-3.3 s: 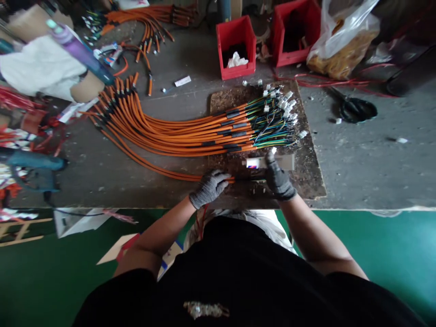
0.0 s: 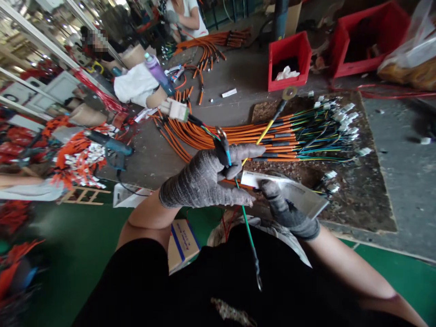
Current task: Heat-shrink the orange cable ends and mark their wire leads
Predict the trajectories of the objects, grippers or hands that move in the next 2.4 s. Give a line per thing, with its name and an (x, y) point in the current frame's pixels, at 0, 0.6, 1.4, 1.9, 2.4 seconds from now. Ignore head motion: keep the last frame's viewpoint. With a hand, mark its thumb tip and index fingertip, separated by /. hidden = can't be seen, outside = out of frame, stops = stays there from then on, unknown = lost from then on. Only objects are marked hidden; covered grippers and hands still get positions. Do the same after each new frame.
silver glue tube: (286, 191) (279, 191) (276, 182) (274, 177) (312, 204)
orange cable with wire leads: (228, 167) (239, 151) (231, 180) (229, 189) (217, 174)
left hand: (258, 203)/(263, 156) (269, 152)/(256, 150) unknown
right hand: (255, 187)/(248, 191) (257, 180)/(261, 183) unknown

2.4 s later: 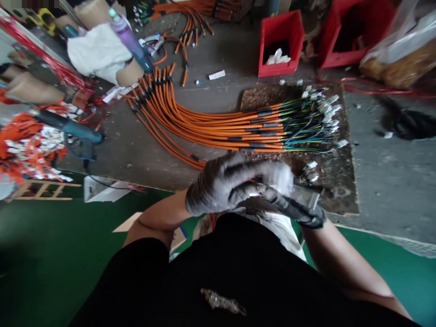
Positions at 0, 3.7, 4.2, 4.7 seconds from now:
silver glue tube: (298, 194) (267, 192) (287, 181) hidden
orange cable with wire leads: hidden (245, 145) (233, 165) (232, 162)
left hand: (259, 191)/(273, 169) (273, 126)/(264, 144) (260, 209)/(273, 153) (258, 205)/(273, 147)
right hand: (263, 194)/(255, 194) (280, 195)/(263, 182) (260, 179)/(258, 177) unknown

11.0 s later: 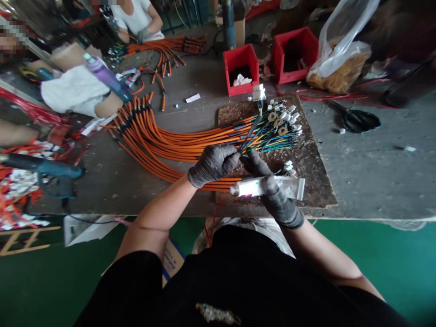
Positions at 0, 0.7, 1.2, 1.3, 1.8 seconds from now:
silver glue tube: (267, 187) (254, 188) (245, 189) (242, 194) (239, 196)
orange cable with wire leads: (221, 160) (197, 180) (191, 185) (190, 185) (199, 168)
left hand: (241, 155)/(234, 163) (226, 206)/(225, 179) (222, 215)/(221, 168) (221, 214)/(220, 170) (223, 162)/(212, 161)

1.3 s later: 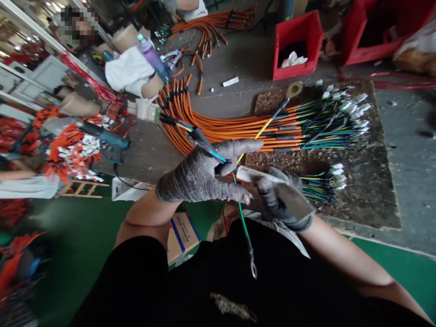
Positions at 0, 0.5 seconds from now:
orange cable with wire leads: (228, 166) (239, 150)
left hand: (258, 202)/(261, 156) (271, 146)/(254, 145)
right hand: (252, 181)/(246, 189) (248, 177)/(256, 181)

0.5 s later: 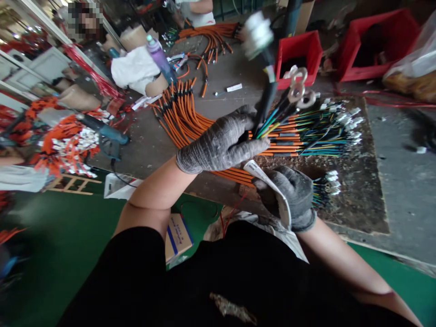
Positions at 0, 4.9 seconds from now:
silver glue tube: (275, 189) (340, 188)
left hand: (276, 147)/(259, 146) (297, 159)/(297, 164)
right hand: (251, 177)/(258, 182) (341, 173)/(300, 146)

